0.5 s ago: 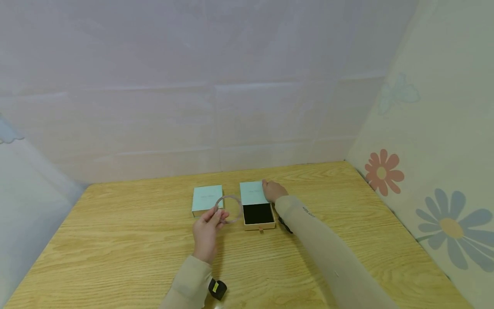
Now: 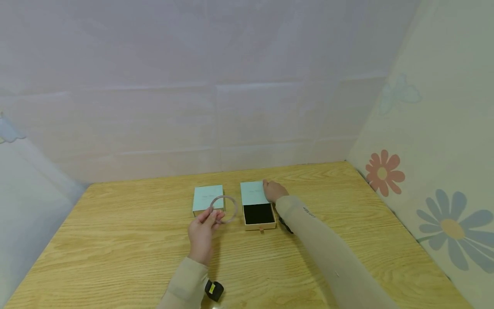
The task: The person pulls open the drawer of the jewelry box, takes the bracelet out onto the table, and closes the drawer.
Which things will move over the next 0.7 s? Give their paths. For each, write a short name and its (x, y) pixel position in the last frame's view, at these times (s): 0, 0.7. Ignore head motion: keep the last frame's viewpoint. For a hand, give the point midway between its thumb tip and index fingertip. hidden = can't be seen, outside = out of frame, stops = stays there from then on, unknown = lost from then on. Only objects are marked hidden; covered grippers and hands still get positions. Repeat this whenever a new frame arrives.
left hand: (219, 210) (209, 213)

